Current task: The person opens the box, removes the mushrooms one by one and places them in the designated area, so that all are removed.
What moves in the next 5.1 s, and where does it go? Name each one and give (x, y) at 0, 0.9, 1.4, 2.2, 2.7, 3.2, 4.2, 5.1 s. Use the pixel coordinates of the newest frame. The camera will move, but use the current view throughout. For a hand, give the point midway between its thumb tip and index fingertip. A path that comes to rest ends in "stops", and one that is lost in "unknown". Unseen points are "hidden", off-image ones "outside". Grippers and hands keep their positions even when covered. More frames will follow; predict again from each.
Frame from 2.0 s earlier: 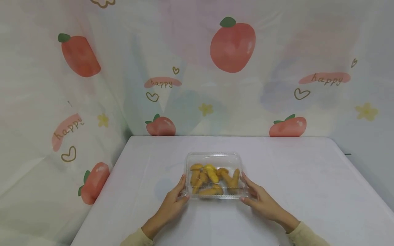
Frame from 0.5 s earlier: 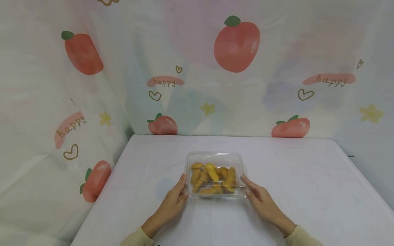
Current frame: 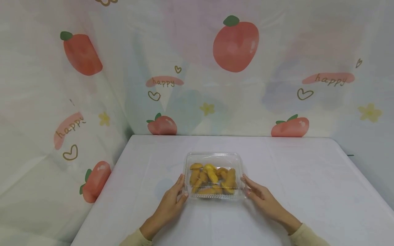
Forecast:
left hand: (193, 183) (193, 184) (192, 181) (193, 177) (191, 171) (191, 165) (190, 156) (190, 153)
right hand: (250, 182) (251, 184) (251, 183) (254, 180) (254, 175) (254, 172) (254, 164) (251, 158)

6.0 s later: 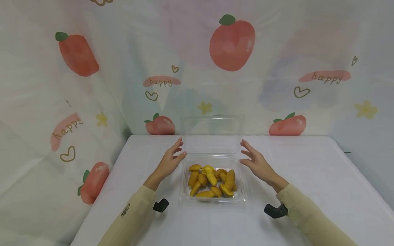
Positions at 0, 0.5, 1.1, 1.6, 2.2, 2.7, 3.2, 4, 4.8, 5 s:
left hand: (191, 144) (192, 142) (193, 141) (194, 143) (194, 145) (191, 146) (188, 146) (189, 154) (194, 172) (194, 173)
right hand: (247, 149) (244, 148) (242, 147) (240, 149) (239, 151) (241, 151) (245, 148) (247, 153) (242, 164) (240, 166)

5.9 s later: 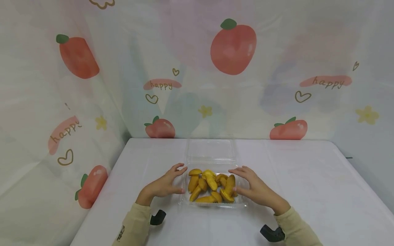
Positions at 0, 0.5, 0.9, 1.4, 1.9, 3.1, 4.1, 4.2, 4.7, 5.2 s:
yellow-brown mushroom: (229, 188) (229, 188) (229, 190) (229, 191) (230, 191) (233, 184) (239, 171) (241, 170) (243, 166) (244, 162)
right hand: (237, 179) (236, 184) (237, 186) (237, 188) (238, 189) (242, 181) (249, 171) (249, 170) (251, 166) (255, 162)

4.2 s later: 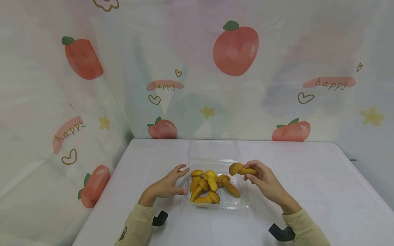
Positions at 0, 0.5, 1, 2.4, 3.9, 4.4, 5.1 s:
yellow-brown mushroom: (243, 171) (245, 167) (246, 163) (256, 162) (258, 170) (258, 172) (257, 175)
right hand: (251, 171) (253, 168) (257, 163) (260, 164) (263, 172) (262, 175) (261, 176)

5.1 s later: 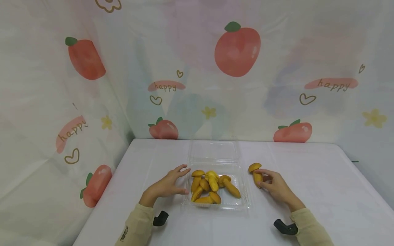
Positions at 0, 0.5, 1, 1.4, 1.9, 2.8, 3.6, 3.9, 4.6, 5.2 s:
right hand: (262, 177) (263, 177) (268, 173) (267, 171) (258, 171) (249, 173) (237, 183) (236, 184) (233, 188) (234, 192)

